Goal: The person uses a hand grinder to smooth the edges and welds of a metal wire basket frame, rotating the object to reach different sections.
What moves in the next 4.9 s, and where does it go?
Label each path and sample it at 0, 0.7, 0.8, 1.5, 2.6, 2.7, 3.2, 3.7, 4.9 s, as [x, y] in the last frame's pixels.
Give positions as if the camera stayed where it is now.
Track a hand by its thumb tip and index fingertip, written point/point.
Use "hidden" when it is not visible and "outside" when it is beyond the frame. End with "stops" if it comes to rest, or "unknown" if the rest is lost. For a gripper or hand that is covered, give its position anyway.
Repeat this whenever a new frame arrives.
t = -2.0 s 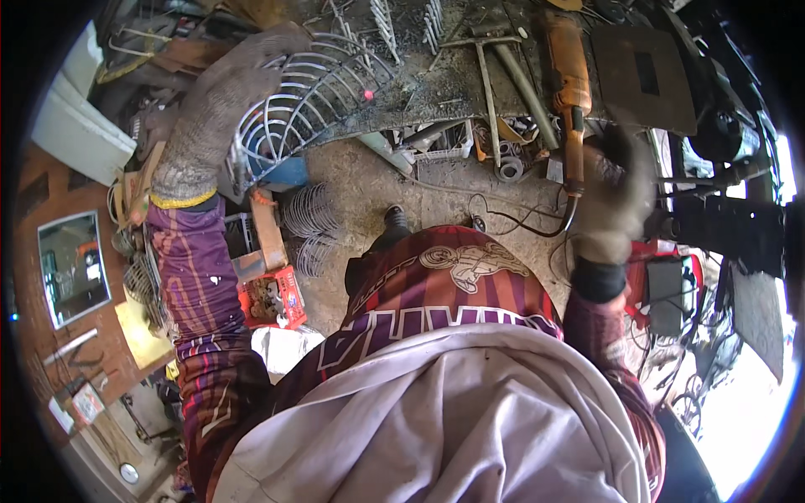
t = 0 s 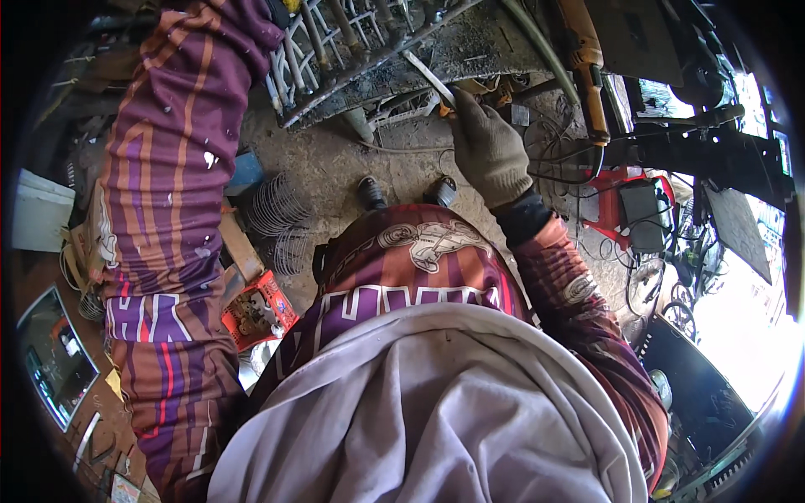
metal wire basket frame: [337, 38] [338, 42] [337, 46] [330, 47] [355, 28] [352, 31] [341, 30] [344, 28] [359, 23]
metal chipping hammer: [425, 73] [439, 75] [450, 69] [465, 58] [451, 65] [478, 51] [470, 47] [461, 59] [445, 67]
left hand: [397, 24]/outside [414, 12]/outside [417, 12]/outside [428, 7]/outside outside outside outside outside outside
right hand: [457, 121]/[463, 88] [456, 123]/[462, 95] [460, 122]/[466, 93] [456, 118]/[462, 97] [478, 108]/[479, 85] [485, 101]/[484, 80] [482, 93]/[484, 72] [477, 106]/[482, 84] [466, 112]/[470, 86]

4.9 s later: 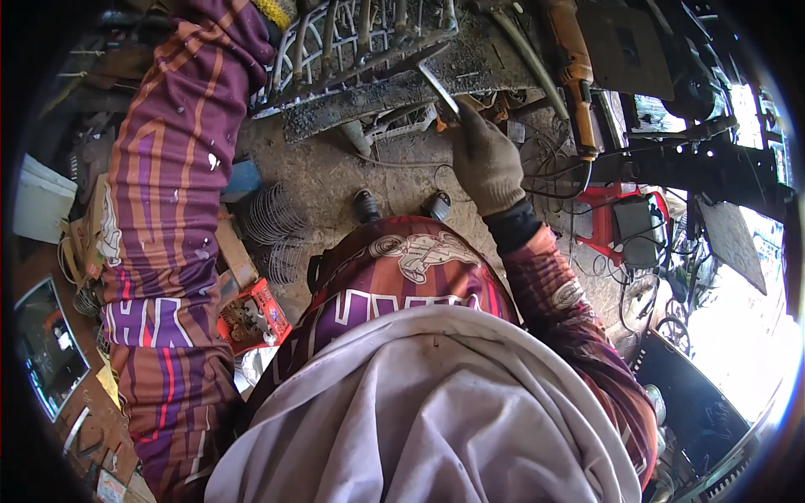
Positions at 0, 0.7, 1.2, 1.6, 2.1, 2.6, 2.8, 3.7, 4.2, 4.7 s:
metal wire basket frame: [355, 40] [353, 47] [340, 50] [315, 58] [307, 62] [305, 65] [308, 67] [298, 71] [322, 63] [316, 67]
metal chipping hammer: [434, 83] [439, 78] [483, 75] [497, 101] [420, 80] [396, 75] [410, 70] [511, 99] [512, 114] [475, 113]
left hand: outside outside outside outside [311, 3]/outside [304, 23]/outside [306, 29]/[365, 1] [295, 64]/[334, 26] [282, 75]/[340, 0] [248, 82]/outside
right hand: [456, 127]/[462, 102] [468, 117]/[472, 100] [477, 121]/[477, 111] [489, 146]/[484, 136] [433, 130]/[438, 102] [430, 112]/[434, 91] [435, 106]/[438, 87] [501, 141]/[496, 128] [505, 153]/[500, 142] [468, 153]/[472, 143]

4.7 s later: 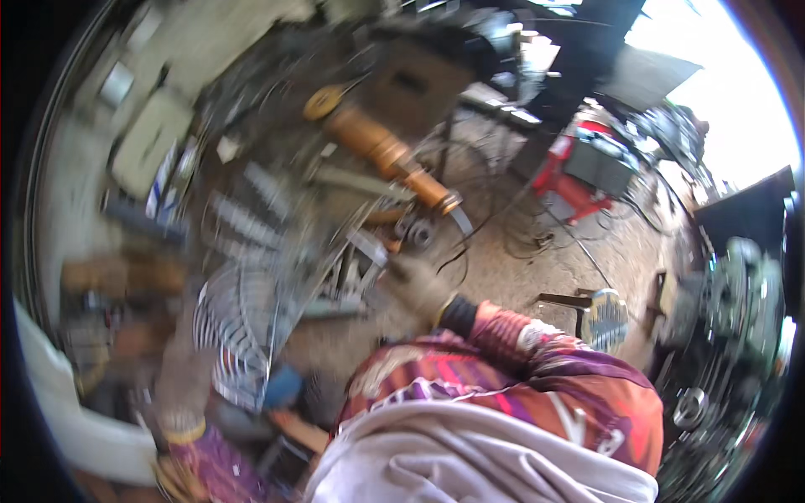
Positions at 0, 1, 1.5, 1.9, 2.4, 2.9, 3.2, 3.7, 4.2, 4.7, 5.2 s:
metal wire basket frame: [235, 329] [237, 303] [270, 323] [270, 322] [276, 326] [272, 319] [236, 311] [234, 302] [249, 310] stops
metal chipping hammer: [367, 246] [395, 232] [394, 231] [389, 221] [388, 221] [384, 218] [388, 215] [391, 227] [351, 274] [306, 291] [311, 282]
left hand: [214, 356]/[192, 282] [184, 352]/[176, 336] [236, 376]/[226, 367] [234, 369]/[217, 358] [242, 381]/[241, 371] [216, 371]/[228, 352] [182, 373]/[189, 363] [199, 356]/[206, 348] [221, 356]/[229, 350] [231, 355]/[238, 339] [234, 352]/[236, 339]
right hand: [384, 278]/[385, 266] [410, 268]/[409, 257] [409, 267]/[408, 260] [400, 258]/[398, 258] [398, 258]/[397, 257] [397, 257]/[395, 255] [400, 252]/[397, 251] [404, 265]/[403, 258] [381, 300]/[372, 280] [339, 307]/[321, 285] [338, 317]/[320, 290]

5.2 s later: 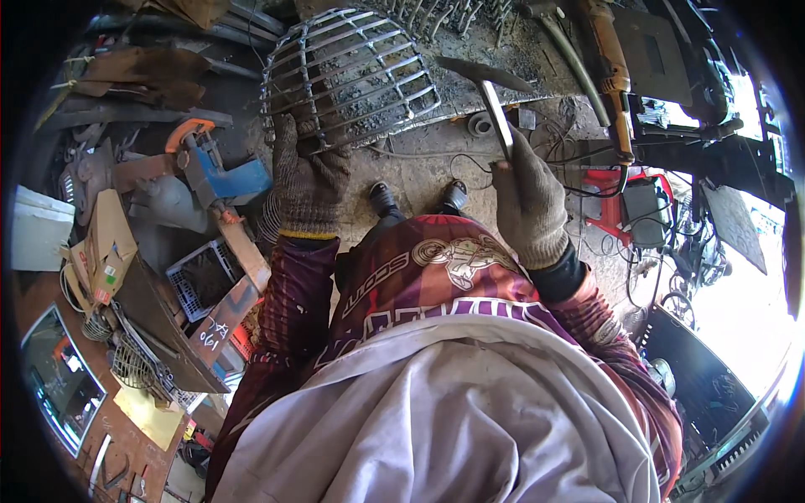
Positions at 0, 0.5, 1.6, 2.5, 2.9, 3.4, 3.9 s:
metal wire basket frame: [348, 78] [352, 78] [289, 92] [313, 89] [335, 96] [341, 93] [341, 94]
metal chipping hammer: [494, 108] [483, 117] [520, 120] [509, 132] [476, 126] [462, 122] [447, 120]
left hand: [281, 121]/[297, 105] [292, 121]/[304, 102] [187, 166]/[208, 121] [223, 128]/[246, 115] [247, 129]/[268, 111] [256, 126]/[269, 109] [260, 121]/[273, 105]
right hand: [493, 166]/[501, 125] [491, 176]/[499, 138] [522, 160]/[521, 146] [502, 174]/[503, 159] [479, 173]/[479, 146] [467, 173]/[468, 150] [466, 172]/[467, 147]

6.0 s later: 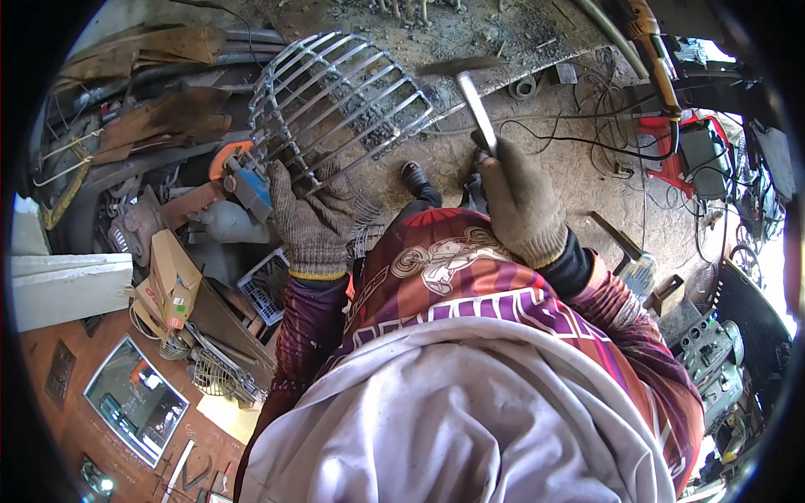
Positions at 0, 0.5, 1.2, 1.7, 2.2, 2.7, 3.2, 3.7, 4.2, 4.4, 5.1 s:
metal wire basket frame: [337, 108] [333, 106] [286, 112] [300, 115] [310, 118] [337, 118] [338, 118] [338, 114] stops
metal chipping hammer: [473, 101] [467, 97] [509, 99] [507, 101] [507, 103] [477, 111] [477, 110] [449, 114] [473, 82] [455, 108] [465, 100]
left hand: [271, 172]/[285, 146] [269, 169]/[285, 145] [230, 185]/[220, 168] [213, 189]/[228, 171] [228, 180]/[242, 159] [244, 164]/[273, 137] [254, 159]/[268, 144] [259, 151]/[272, 140] stops
right hand: [486, 168]/[483, 148] [480, 162]/[479, 143] [513, 154]/[503, 137] [511, 158]/[503, 140] [510, 160]/[505, 142] [499, 167]/[494, 136] [498, 166]/[497, 128] [482, 168]/[485, 134] [495, 156]/[493, 125] [486, 160]/[485, 127] [480, 156]/[481, 129]

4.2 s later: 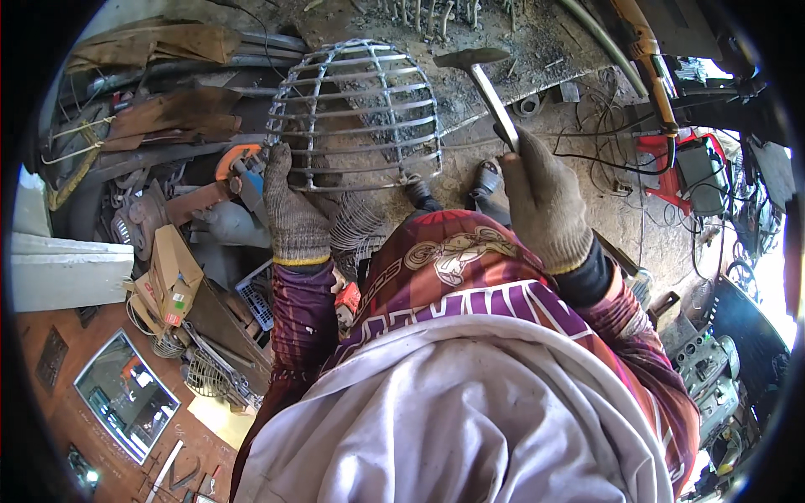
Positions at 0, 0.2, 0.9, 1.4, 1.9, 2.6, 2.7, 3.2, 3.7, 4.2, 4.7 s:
metal wire basket frame: [356, 117] [356, 117] [354, 115] [356, 107] [351, 111] [355, 115] [356, 115] [326, 101] [319, 108] [318, 110] [318, 117]
metal chipping hammer: [488, 94] [470, 118] [480, 111] [478, 86] [481, 77] [510, 110] [507, 114] [521, 120] stops
left hand: [282, 152]/[288, 140] [281, 152]/[286, 139] [281, 150]/[288, 137] [285, 144]/[291, 133] [277, 143]/[291, 132] [282, 152]/[296, 140] [280, 149]/[292, 137] [237, 152]/[266, 126] [223, 162]/[248, 136] [218, 166]/[237, 134] [216, 170]/[241, 144]
right hand: [505, 163]/[504, 135] [497, 167]/[497, 137] [492, 163]/[493, 139] [495, 151]/[497, 134] [496, 148]/[495, 129] [519, 160]/[508, 148] [516, 164]/[509, 158] [524, 167]/[516, 161] [520, 163]/[515, 160] [520, 164]/[516, 159] [520, 161]/[514, 148]

